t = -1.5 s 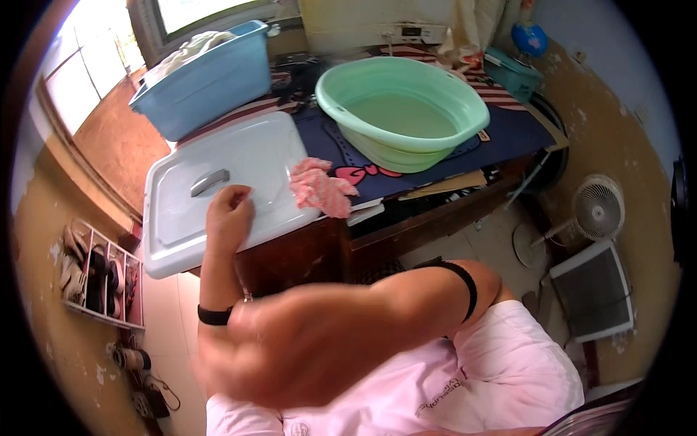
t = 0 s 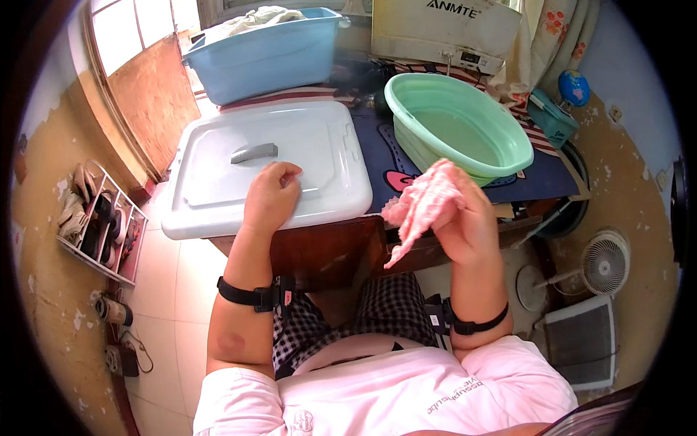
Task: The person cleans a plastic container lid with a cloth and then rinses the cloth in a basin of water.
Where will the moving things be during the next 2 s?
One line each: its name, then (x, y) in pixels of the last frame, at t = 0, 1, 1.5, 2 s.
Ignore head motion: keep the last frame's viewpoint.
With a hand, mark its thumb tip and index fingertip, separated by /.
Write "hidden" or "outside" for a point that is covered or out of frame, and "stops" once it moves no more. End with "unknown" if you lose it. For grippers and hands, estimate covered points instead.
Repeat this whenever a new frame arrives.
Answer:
pink and white striped cloth: (423, 207) (397, 237) (406, 230) (371, 228)
left hand: (291, 180)/(295, 170) (293, 179)/(295, 169) (292, 179)/(293, 170) (361, 197)/(368, 190)
right hand: (451, 164)/(433, 178) (413, 216)/(421, 219) (439, 171)/(420, 188) (407, 194)/(391, 196)

